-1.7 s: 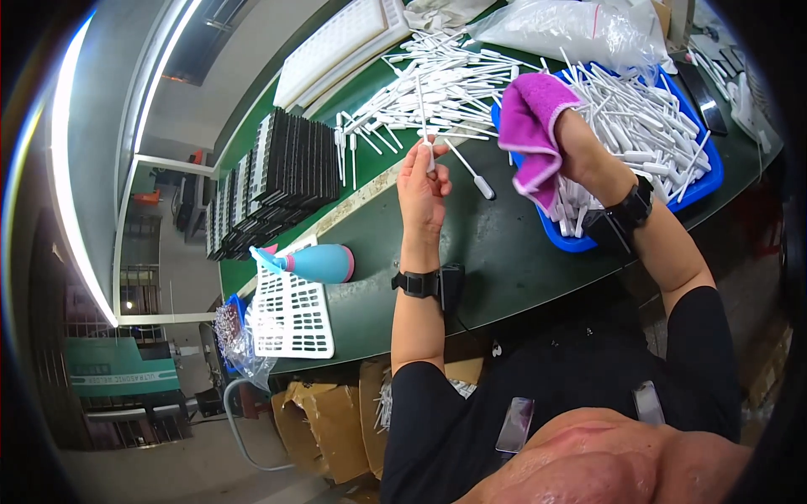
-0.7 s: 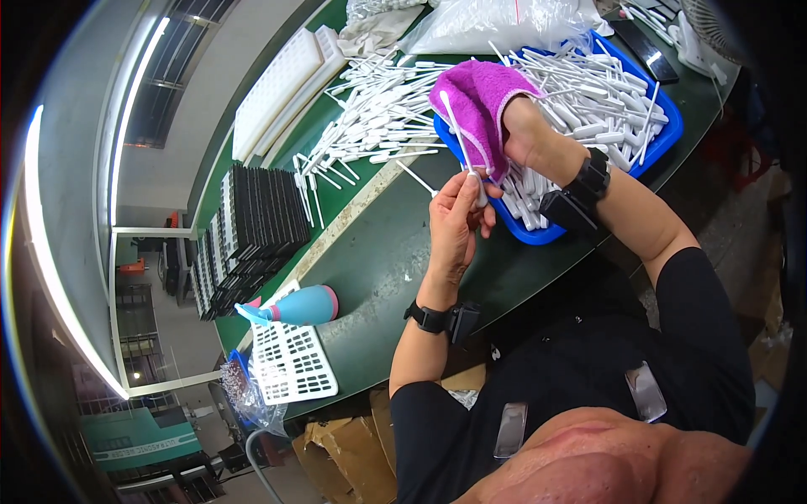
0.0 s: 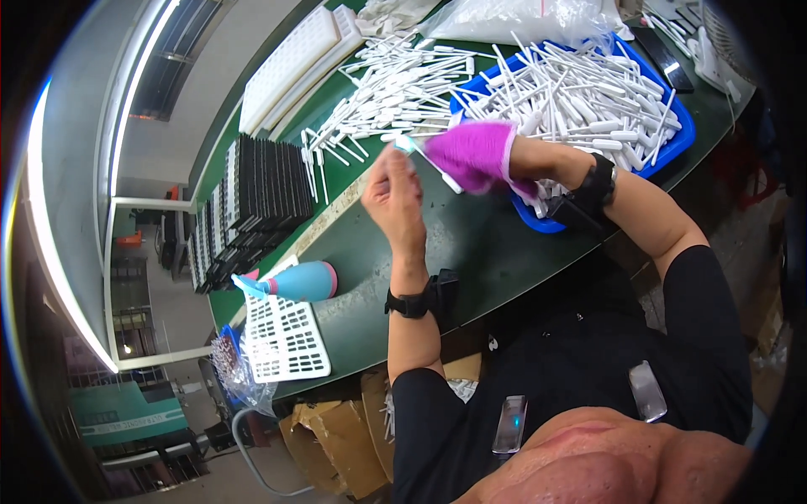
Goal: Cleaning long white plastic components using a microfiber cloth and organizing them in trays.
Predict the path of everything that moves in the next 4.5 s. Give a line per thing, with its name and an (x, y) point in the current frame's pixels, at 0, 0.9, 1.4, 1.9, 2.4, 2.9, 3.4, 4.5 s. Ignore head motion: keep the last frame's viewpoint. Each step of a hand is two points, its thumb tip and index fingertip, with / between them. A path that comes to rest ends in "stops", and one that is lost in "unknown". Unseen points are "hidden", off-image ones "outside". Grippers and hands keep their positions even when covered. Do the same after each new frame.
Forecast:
purple microfiber cloth: (474, 154) (474, 146) (456, 162) (739, 232) (713, 321) (652, 308) (631, 301) (693, 280)
long white plastic component: (410, 144) (398, 164) (380, 160) (480, 51) hidden hidden hidden hidden
long white plastic component: hidden hidden hidden (635, 273) (635, 273) (635, 273) (635, 273) (700, 269)
left hand: (392, 154)/(412, 155) (356, 168)/(377, 162) (337, 160)/(360, 158) (464, 43)/(474, 55) (566, 74)/(564, 73) (660, 233)/(673, 224) (627, 235)/(635, 218) (645, 240)/(651, 227)
right hand: (452, 165)/(438, 158) (451, 155)/(438, 150) (436, 156)/(420, 160) (733, 182)/(713, 174) (728, 314)/(723, 304) (663, 305)/(668, 298) (627, 275)/(628, 278) (701, 277)/(704, 280)

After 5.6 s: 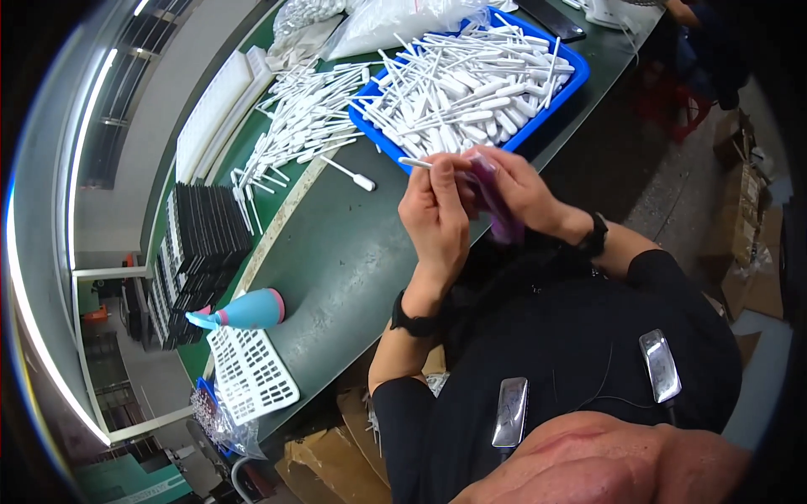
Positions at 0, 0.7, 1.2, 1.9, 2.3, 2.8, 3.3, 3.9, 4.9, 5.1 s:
purple microfiber cloth: (494, 199) (622, 191) (590, 174) (392, 117) (396, 113) (396, 115) (370, 124) (354, 127) (364, 144) (368, 165)
long white plastic component: (349, 173) (349, 173) (349, 173) (326, 172) (329, 168) (321, 174) (343, 131) (324, 133) (364, 174) (307, 165)
left hand: (436, 163)/(457, 163) (488, 10)/(497, 25) (398, 104)/(392, 112) (338, 174)/(347, 173) (336, 176)/(346, 167) (328, 183)/(338, 172) (359, 160)/(370, 159) (325, 171)/(346, 170) (354, 176)/(372, 179) (308, 180)/(328, 175)
right hand: (487, 151)/(464, 155) (640, 142)/(609, 138) (583, 116)/(548, 119) (367, 76)/(346, 99) (389, 71)/(361, 90) (394, 72)/(364, 84) (373, 87)/(346, 99) (356, 98)/(330, 116) (346, 139)/(342, 148) (355, 181)/(344, 180)

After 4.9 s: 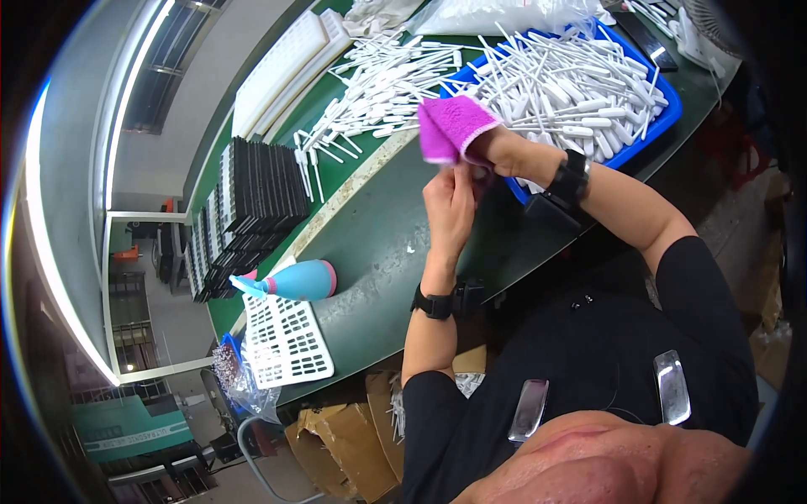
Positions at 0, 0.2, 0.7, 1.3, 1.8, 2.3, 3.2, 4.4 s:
purple microfiber cloth: (454, 129) (455, 151) (451, 136) (482, 202) (496, 85) (438, 143) (456, 129) (479, 220)
long white plastic component: (459, 164) (401, 142) (444, 159) hidden hidden hidden hidden hidden
long white plastic component: hidden hidden hidden hidden hidden hidden (393, 132) (448, 146)
left hand: (443, 161)/(459, 167) (393, 157)/(414, 154) (391, 188)/(403, 181) (483, 43)/(498, 56) (395, 124)/(394, 116) (387, 144)/(385, 130) (370, 127)/(383, 120) (417, 148)/(409, 148)
right hand: (436, 119)/(429, 128) (439, 165)/(426, 162) (422, 148)/(419, 157) (496, 249)/(493, 236) (495, 44)/(493, 66) (435, 152)/(407, 138) (438, 98)/(425, 110) (470, 228)/(469, 224)

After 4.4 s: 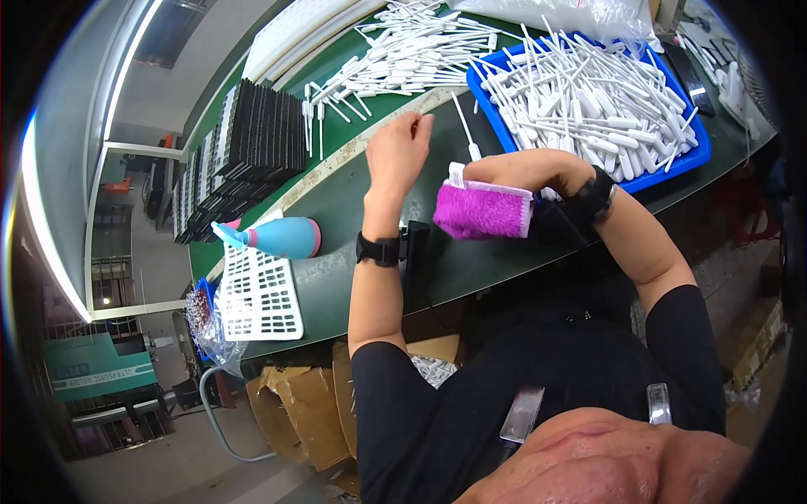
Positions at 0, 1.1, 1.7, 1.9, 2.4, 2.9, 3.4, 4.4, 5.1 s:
purple microfiber cloth: (482, 209) (480, 139) (471, 114) (503, 88) (481, 110) (466, 164) (507, 168) (459, 171) (459, 171)
long white plastic component: (465, 127) (402, 122) (444, 105) (504, 151) (463, 145) (419, 141) (445, 116) hidden hidden
long white plastic component: hidden hidden hidden hidden hidden hidden hidden (687, 272) (671, 280)
left hand: (432, 122)/(424, 121) (403, 131)/(412, 125) (442, 131)/(450, 127) (497, 153)/(505, 152) (439, 135)/(450, 132) (396, 131)/(411, 125) (368, 71)/(388, 77) (671, 205)/(692, 202) (662, 214)/(665, 186)
right hand: (471, 215)/(470, 211) (468, 123)/(445, 121) (474, 91)/(453, 98) (506, 65)/(491, 77) (466, 111)/(452, 110) (443, 147)/(433, 164) (478, 158)/(472, 166) (671, 313)/(670, 314) (666, 254)/(670, 249)

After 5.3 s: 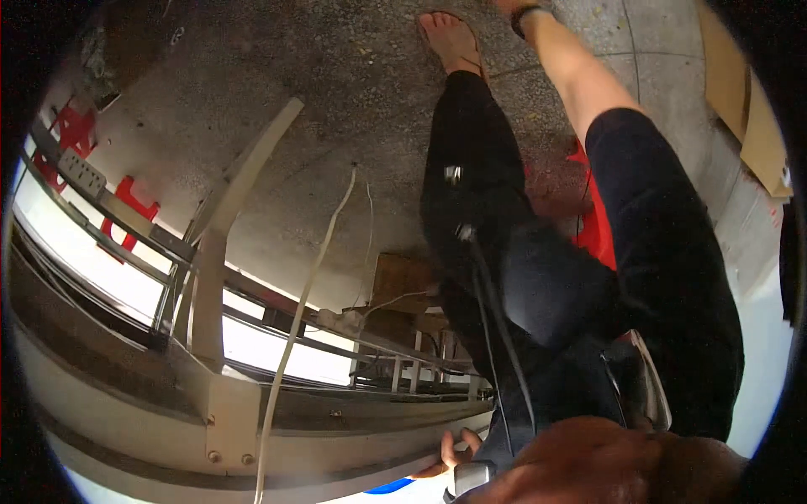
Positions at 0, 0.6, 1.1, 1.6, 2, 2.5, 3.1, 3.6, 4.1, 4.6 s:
purple microfiber cloth: (432, 431) (432, 431) (432, 431) (432, 431) (432, 431) (432, 431) (428, 412) (432, 462) (290, 439) (381, 444)
long white plastic component: (566, 57) (572, 95) (463, 445) hidden hidden hidden hidden hidden hidden hidden
left hand: (453, 441)/(431, 445) (476, 412)/(450, 415) (488, 478)/(468, 483) (421, 460)/(423, 449) (405, 440)/(388, 441) (412, 438)/(392, 444) (414, 423)/(414, 421) (433, 486)/(429, 482) (376, 407)/(370, 404) (387, 432)/(384, 426)
right hand: outside (577, 98)/(570, 83) (491, 476)/(476, 483) (375, 496)/(352, 495) (295, 437)/(265, 421) (331, 434)/(307, 439) (388, 489)/(376, 484) (431, 456)/(416, 449) (304, 446)/(280, 440) (356, 460)/(355, 454)

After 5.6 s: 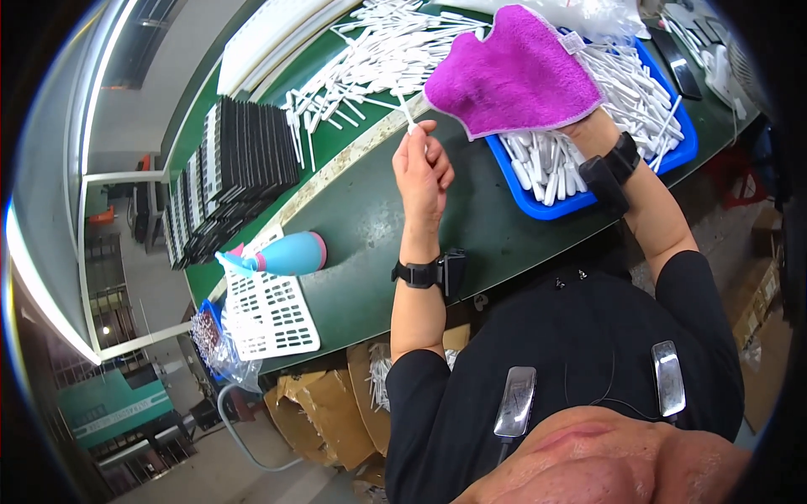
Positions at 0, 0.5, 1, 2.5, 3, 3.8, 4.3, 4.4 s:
purple microfiber cloth: (512, 78) (515, 83) (477, 107) (472, 155) (667, 91) (638, 108) stops
long white plastic component: hidden hidden hidden hidden hidden (386, 81) (443, 163) (443, 163)
left hand: (414, 130)/(435, 128) (421, 135)/(441, 137) (496, 139)/(507, 154) (372, 107)/(404, 115) (529, 32)/(536, 51) (385, 90)/(378, 84) (416, 125)/(411, 128) (427, 146)/(414, 155)
right hand: (523, 61)/(494, 40) (526, 52)/(490, 42) (482, 84)/(462, 82) (473, 148)/(452, 142) (692, 114)/(653, 71) (631, 132)/(641, 92) (617, 121)/(612, 62) (628, 119)/(619, 67)

